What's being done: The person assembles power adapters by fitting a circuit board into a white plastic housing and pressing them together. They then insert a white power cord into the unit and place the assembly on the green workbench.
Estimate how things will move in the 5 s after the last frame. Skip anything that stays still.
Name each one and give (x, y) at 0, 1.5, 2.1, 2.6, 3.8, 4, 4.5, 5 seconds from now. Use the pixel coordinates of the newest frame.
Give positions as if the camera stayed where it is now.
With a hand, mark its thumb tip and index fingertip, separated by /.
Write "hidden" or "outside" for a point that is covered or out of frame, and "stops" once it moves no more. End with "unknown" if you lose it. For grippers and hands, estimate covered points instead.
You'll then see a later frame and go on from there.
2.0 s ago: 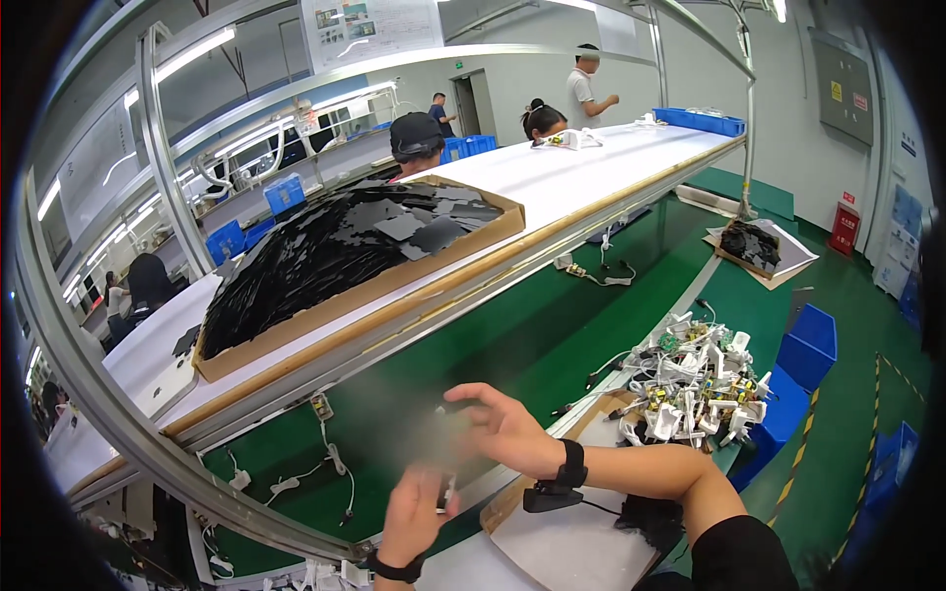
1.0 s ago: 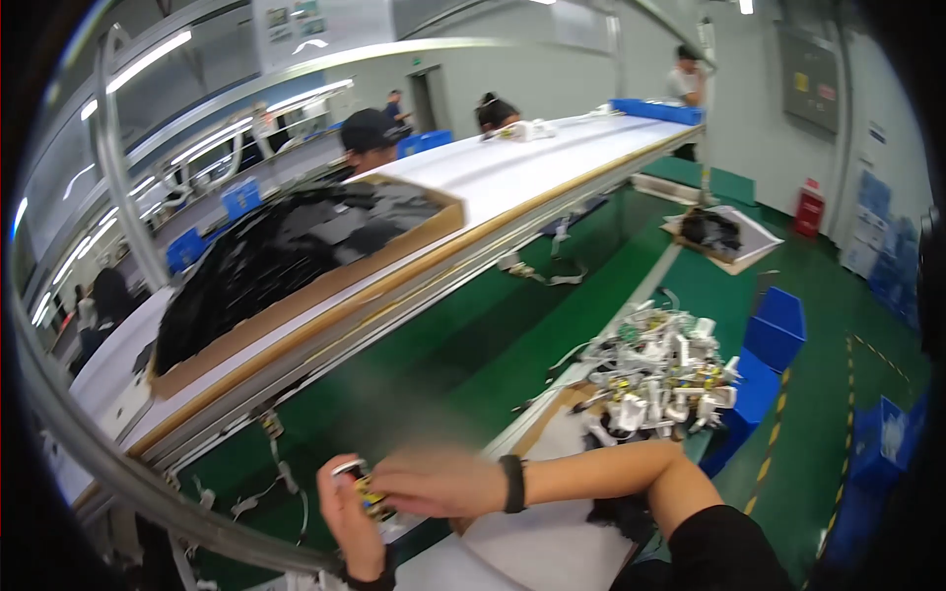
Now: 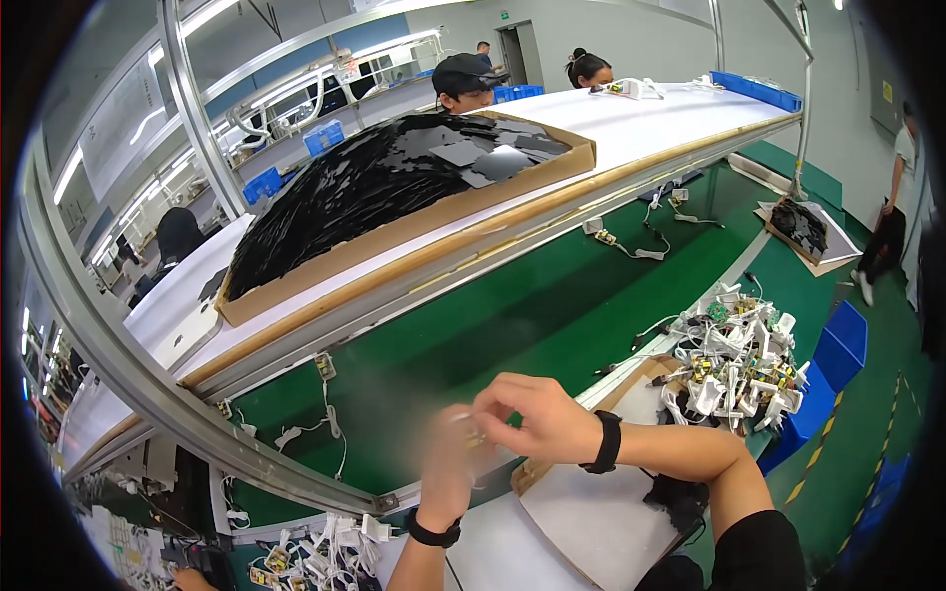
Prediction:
white power adapter with circuit board and cord: (467, 427) (487, 434) (653, 463) (489, 423) (425, 340) stops
white power adapter with circuit board and cord: (599, 230) (599, 230) hidden hidden (445, 372) (476, 387) (506, 403) (506, 387)
left hand: (454, 426)/(475, 414) (488, 443)/(490, 417) (618, 494)/(636, 488) (445, 508)/(402, 478) (469, 416)/(431, 390) (484, 417)/(469, 394) (496, 409)/(506, 412) (483, 382)/(493, 385)
right hand: (485, 423)/(481, 414) (482, 455)/(461, 416) (630, 512)/(609, 475) (493, 428)/(475, 414) (485, 318)/(473, 310) (509, 367)/(488, 355) (655, 428)/(635, 414) (655, 455)/(640, 436)

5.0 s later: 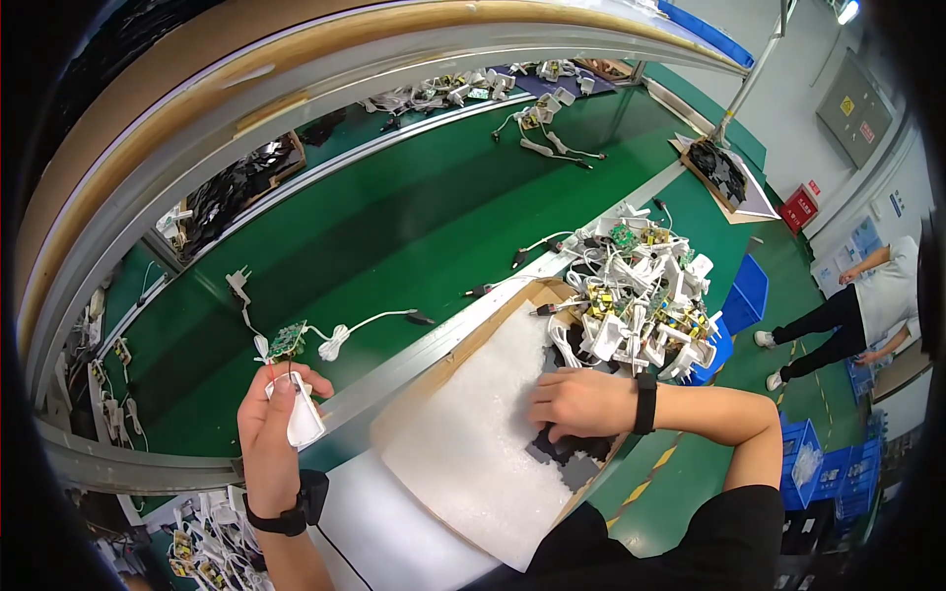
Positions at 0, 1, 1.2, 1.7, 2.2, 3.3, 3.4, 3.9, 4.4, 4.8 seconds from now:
white power adapter with circuit board and cord: (297, 406) (268, 432) (250, 456) (196, 483) (223, 487) (116, 447) (116, 426) (123, 419) (137, 421) (153, 417)
small black insulating sheet: (544, 439) (401, 429) (291, 458) hidden hidden hidden hidden hidden hidden hidden
left hand: (283, 372)/(304, 371) (280, 410)/(298, 394) (285, 426)/(310, 404) (244, 459)/(277, 430) (252, 432)/(261, 413) (126, 418)/(140, 387) (130, 410)/(149, 378) (146, 409)/(164, 379) (144, 404)/(171, 378) (157, 398)/(184, 379)
right hand: (557, 442)/(536, 418) (430, 437)/(415, 419) (318, 465)/(290, 455) (270, 461)/(231, 428) (255, 503)/(217, 416) (166, 455)/(139, 440) (170, 441)/(142, 426) (164, 426)/(147, 411) (168, 408)/(158, 393) (180, 416)/(171, 401)

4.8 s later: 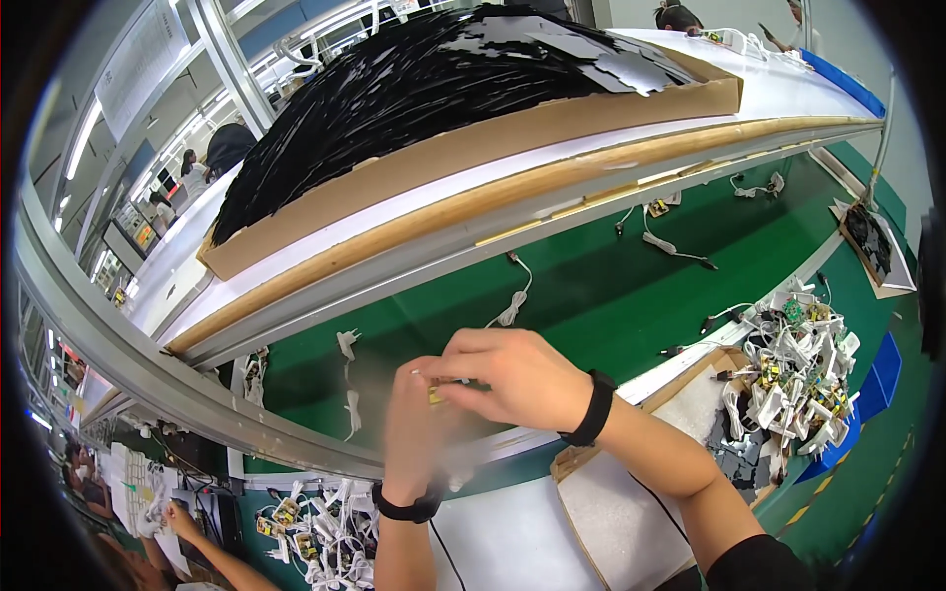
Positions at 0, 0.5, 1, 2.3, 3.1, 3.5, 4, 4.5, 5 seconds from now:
white power adapter with circuit board and cord: (429, 387) (440, 373) (462, 351) (411, 427) stops
white power adapter with circuit board and cord: (662, 205) (662, 205) (662, 205) (498, 417) (546, 423) (539, 416) (481, 395) (431, 375) (441, 374)
small black insulating sheet: hidden hidden hidden hidden (674, 496) (667, 470) hidden hidden hidden
left hand: (410, 374)/(435, 363) (416, 372)/(438, 357) (466, 389)/(454, 364) (542, 441)/(530, 417) (539, 416)/(552, 411) (541, 410)/(555, 404) (460, 389)/(482, 381) (408, 377)/(432, 363) (441, 385)/(454, 373)
right hand: (451, 392)/(443, 378) (442, 392)/(421, 351) (463, 354)/(462, 332) (575, 362)/(580, 332) (682, 503)/(682, 482) (666, 479)/(668, 467) (526, 432)/(502, 408) (457, 403)/(445, 390) (455, 383)/(449, 334)

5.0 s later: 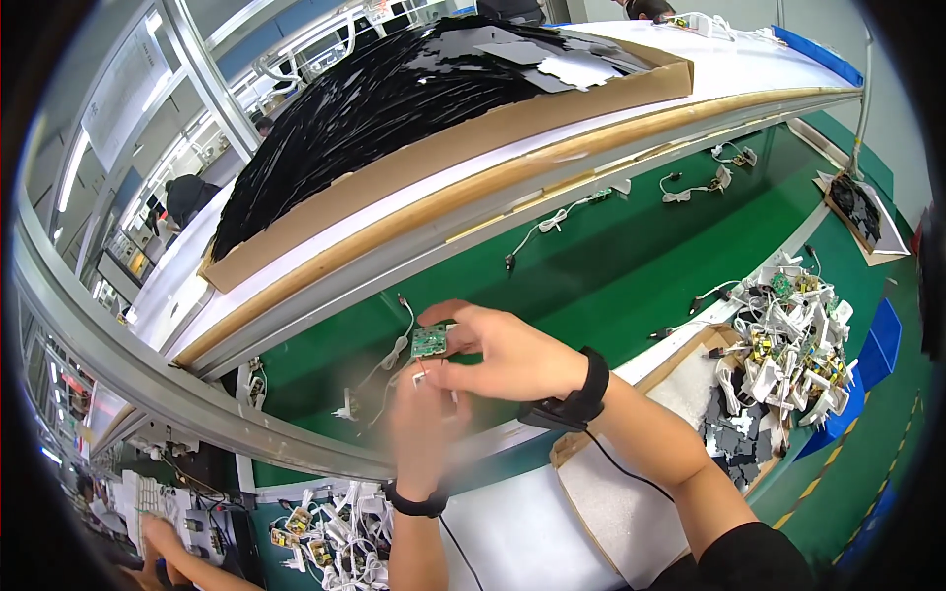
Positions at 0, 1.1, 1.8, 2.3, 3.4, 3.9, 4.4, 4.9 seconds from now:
white power adapter with circuit board and cord: (426, 365) (399, 381) (417, 383) (385, 428) (337, 474) (320, 473) (398, 429) (394, 379)
white power adapter with circuit board and cord: (615, 189) (615, 189) (615, 189) (615, 189) (615, 189) (615, 189) (615, 189) (519, 243)
left hand: (429, 377)/(441, 365) (380, 377)/(394, 357) (392, 375)/(416, 356) (402, 400)/(426, 379) (367, 436)/(393, 423) (372, 447)/(378, 419) (417, 433)/(403, 409) (503, 470)/(496, 448)
right hand: (439, 372)/(431, 328) (427, 403)/(407, 391) (436, 381)/(428, 372) (437, 390)/(433, 385) (402, 459)/(377, 443) (368, 454)/(357, 415) (433, 416)/(439, 393) (458, 304)/(458, 277)

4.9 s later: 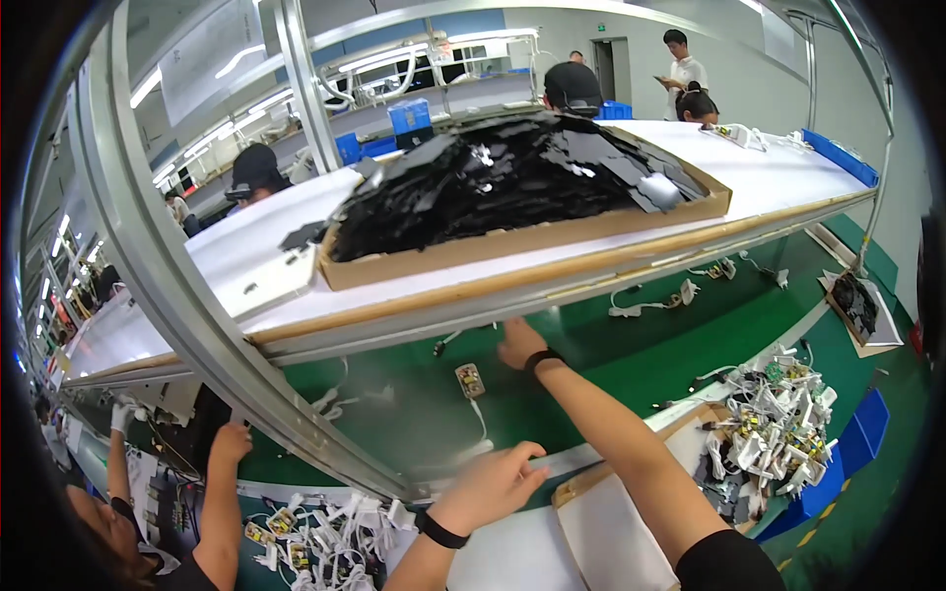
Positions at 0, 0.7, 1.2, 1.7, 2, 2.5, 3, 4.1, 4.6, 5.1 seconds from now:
white power adapter with circuit board and cord: (534, 316) (512, 319) (555, 312) (554, 399) (576, 423) (584, 427) (607, 417) (673, 408) (698, 384) (631, 413)
small black insulating sheet: hidden hidden hidden hidden hidden hidden hidden (662, 419) (660, 425) (647, 438)
left hand: (541, 476)/(535, 459) (585, 473)/(586, 443) (638, 477)/(666, 457) (530, 408)/(512, 392) (563, 439)/(547, 430) (541, 433)/(531, 417) (552, 437)/(547, 413) (585, 438)/(592, 439) (605, 429)/(612, 437) (571, 435)/(576, 419)
right hand: (494, 346)/(496, 323) (536, 245)/(535, 249) (569, 258)/(557, 263) (538, 337)/(532, 335) (567, 370)/(563, 365) (601, 403)/(604, 389) (610, 406)/(609, 381) (664, 428)/(652, 411) (669, 433)/(661, 423) (656, 445)/(648, 435)

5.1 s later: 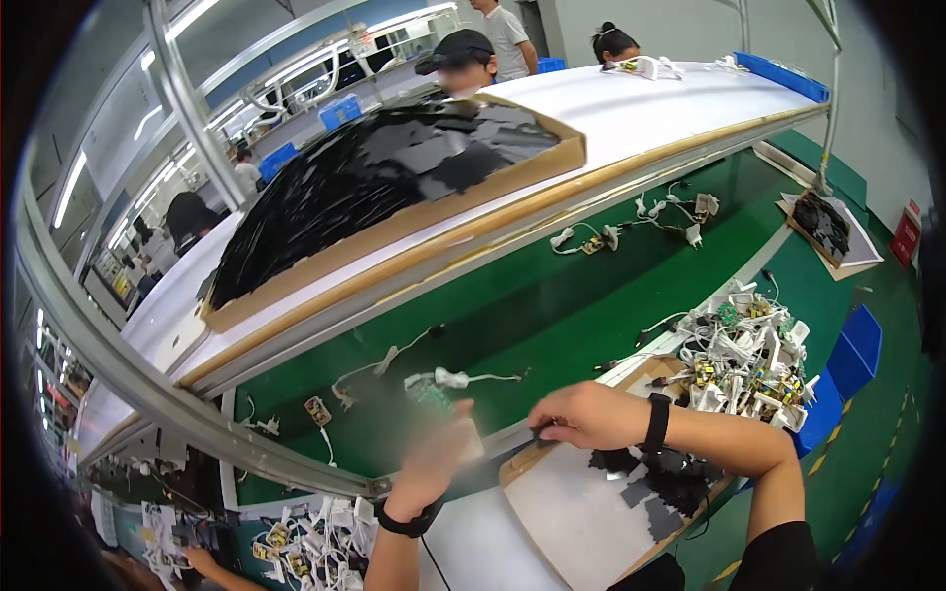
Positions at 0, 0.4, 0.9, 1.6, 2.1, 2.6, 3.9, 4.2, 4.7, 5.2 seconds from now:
white power adapter with circuit board and cord: (455, 426) (426, 432) (444, 428) (439, 418) (409, 423) (428, 420) (448, 440) (457, 439) (457, 425) (444, 424)
small black insulating sheet: (541, 431) (436, 445) (452, 441) (426, 428) (407, 418) (427, 415) hidden hidden hidden hidden
left hand: (460, 431)/(467, 413) (432, 432)/(443, 411) (455, 440)/(466, 419) (430, 413)/(437, 408) (398, 413)/(409, 400) (414, 421)/(435, 401) (439, 425)/(463, 418) (450, 430)/(469, 418) (457, 433)/(470, 409) (428, 423)/(455, 406)
right hand: (553, 438)/(542, 427) (451, 442)/(439, 430) (464, 435)/(448, 397) (466, 428)/(456, 380) (451, 448)/(431, 434) (456, 443)/(440, 434) (469, 446)/(458, 432) (476, 445)/(456, 426) (457, 440)/(445, 403) (454, 441)/(448, 402)

